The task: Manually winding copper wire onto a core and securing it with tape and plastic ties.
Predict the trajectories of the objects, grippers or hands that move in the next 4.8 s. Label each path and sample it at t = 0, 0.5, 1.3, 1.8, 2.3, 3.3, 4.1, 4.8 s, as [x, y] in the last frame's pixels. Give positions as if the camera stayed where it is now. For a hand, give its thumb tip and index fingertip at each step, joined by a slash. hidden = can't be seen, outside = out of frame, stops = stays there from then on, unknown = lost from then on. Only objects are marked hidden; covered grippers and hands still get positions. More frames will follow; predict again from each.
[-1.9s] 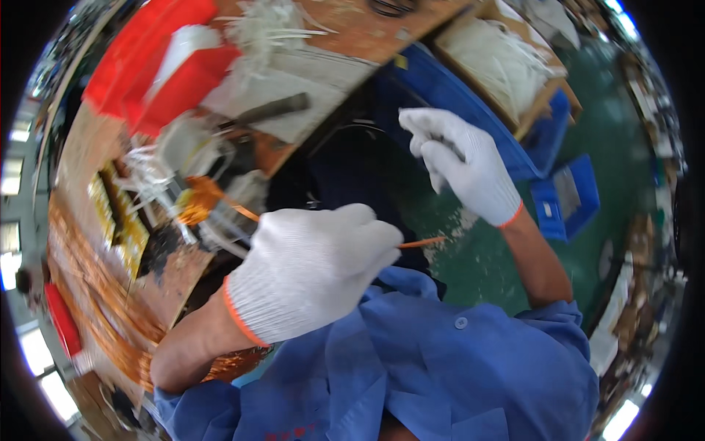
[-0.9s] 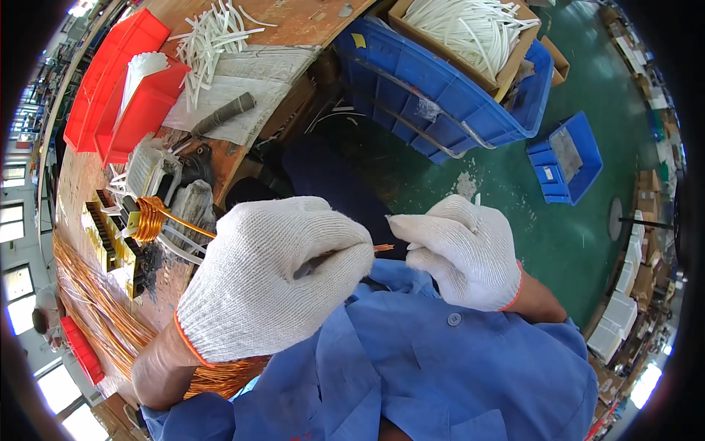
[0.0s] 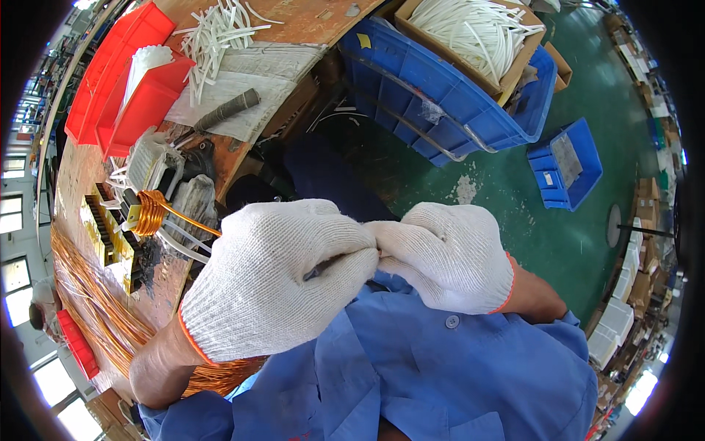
white insulating sleeve: hidden hidden hidden [239, 237] [282, 237] [247, 243] [194, 253] [190, 194]
left hand: [353, 263]/[356, 248] [360, 264]/[343, 215] [194, 233]/[208, 201] [172, 228]/[184, 193] [177, 233]/[187, 194] [222, 236]/[259, 230] [167, 226]/[183, 215] [178, 239]/[132, 182]
right hand: [374, 269]/[370, 238] [370, 256]/[359, 231] [298, 245]/[304, 254] [260, 239]/[272, 270] [348, 270]/[333, 274] [383, 318]/[373, 334] [331, 362]/[330, 359] [232, 154]/[224, 146]

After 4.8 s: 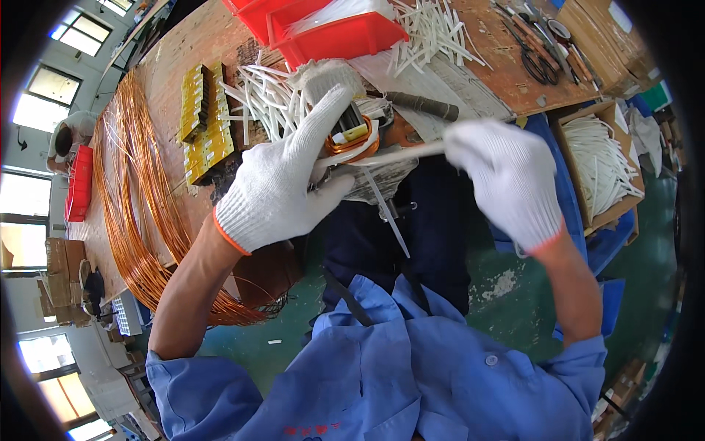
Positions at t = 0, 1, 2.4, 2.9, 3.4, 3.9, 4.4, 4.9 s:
copper-wound core: [351, 132] [361, 135] [361, 133] [336, 141] [352, 125] [347, 147] [359, 134] [356, 131]
white insulating sleeve: [391, 157] [413, 153] [417, 154] [333, 162] [399, 146] [449, 147] [428, 150] [423, 147]
plastic cable tie: [386, 209] [367, 172] [385, 203] hidden hidden hidden [350, 167] [367, 187]
left hand: [332, 180]/[333, 96] [343, 178]/[347, 99] [348, 174]/[349, 97] [350, 171]/[338, 94] [344, 172]/[344, 104] [346, 168]/[347, 93] [341, 175]/[347, 99] [341, 172]/[346, 96]
right hand: [452, 158]/[453, 148] [358, 204]/[368, 209] [378, 288]/[371, 282] [370, 108]/[345, 126] [330, 144]/[343, 98] [333, 154]/[333, 146] [356, 192]/[353, 208] [407, 202]/[386, 221]

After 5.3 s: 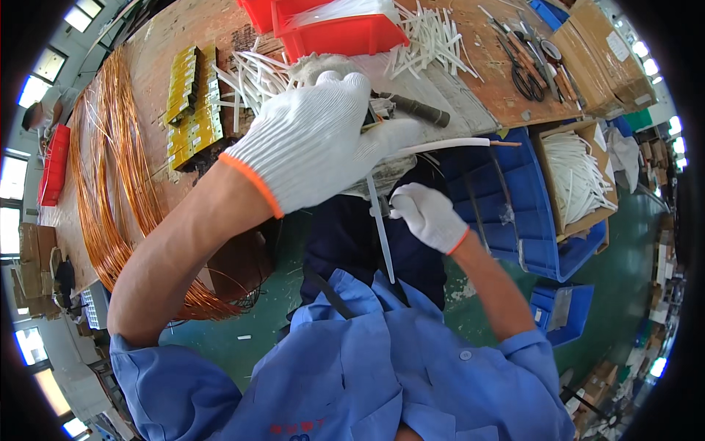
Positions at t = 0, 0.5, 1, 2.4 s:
copper-wound core: [370, 117] [321, 110] outside hidden
plastic cable tie: [381, 226] [333, 252] hidden hidden
metal vise handle: hidden [378, 219] [378, 219] [412, 197]
yellow-taped ferrite core: hidden hidden [158, 63] [273, 124]
left hand: [404, 145]/[356, 101] [342, 115]/[320, 69] [153, 57]/[152, 51] [280, 109]/[298, 95]
right hand: [394, 200]/[397, 211] [367, 143]/[360, 116] outside [402, 217]/[400, 188]

